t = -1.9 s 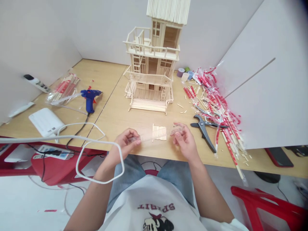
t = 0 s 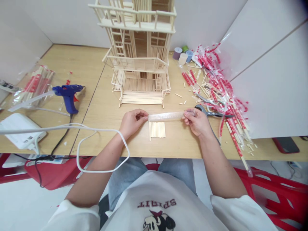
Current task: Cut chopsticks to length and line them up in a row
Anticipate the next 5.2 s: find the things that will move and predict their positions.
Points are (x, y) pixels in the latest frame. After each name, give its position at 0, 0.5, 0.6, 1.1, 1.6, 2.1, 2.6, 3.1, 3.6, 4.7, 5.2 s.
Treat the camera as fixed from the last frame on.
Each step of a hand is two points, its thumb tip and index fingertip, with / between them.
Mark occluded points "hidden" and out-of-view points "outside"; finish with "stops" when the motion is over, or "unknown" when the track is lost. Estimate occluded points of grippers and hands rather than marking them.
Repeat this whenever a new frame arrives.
clear plastic ruler: (167, 117) (168, 117) (167, 117) (167, 117) (168, 117) (198, 107) (194, 109) stops
blue hot glue gun: (68, 94) (68, 94) (68, 94) (68, 94) (68, 94) (68, 94) (68, 94) (86, 101) (141, 112) (126, 133) (97, 125)
left hand: (148, 118)/(148, 117) (148, 118)/(148, 117) (148, 118)/(148, 117) (148, 118)/(148, 117) (148, 116)/(146, 115) (144, 115)/(144, 114) (69, 110)/(57, 104) (81, 114)/(75, 109) (135, 138)/(125, 123) (125, 151)/(126, 146) (100, 139)/(103, 134)
right hand: (183, 113)/(186, 111) (182, 114)/(187, 112) (182, 114)/(187, 112) (182, 113)/(188, 112) (186, 114)/(190, 112) (213, 112)/(219, 110) (209, 121)/(218, 112) (161, 144)/(162, 136) (126, 135)/(126, 125) (112, 149)/(117, 132) (115, 151)/(114, 132)

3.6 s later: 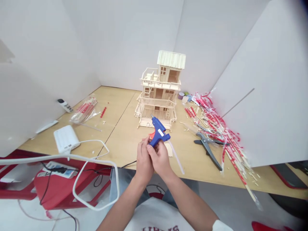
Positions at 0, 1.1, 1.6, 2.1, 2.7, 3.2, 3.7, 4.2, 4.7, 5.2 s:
blue hot glue gun: (158, 131) (146, 145) (126, 138) (110, 128) (107, 132) (102, 114) (108, 110) stops
left hand: (152, 149)/(148, 136) (143, 159)/(143, 156) (127, 147)/(128, 145) (110, 136)/(110, 139) (111, 142)/(104, 144) (102, 121)/(103, 124) (107, 117)/(105, 118) (112, 122)/(97, 115) (145, 119)/(142, 108) (130, 109)/(126, 104)
right hand: (148, 145)/(148, 138) (138, 153)/(140, 143) (138, 156)/(138, 143) (179, 160)/(180, 153) (180, 160)/(179, 154) (179, 160)/(179, 155) (179, 159)/(179, 155) (177, 161)/(178, 155) (177, 134)/(178, 125) (183, 123)/(184, 119)

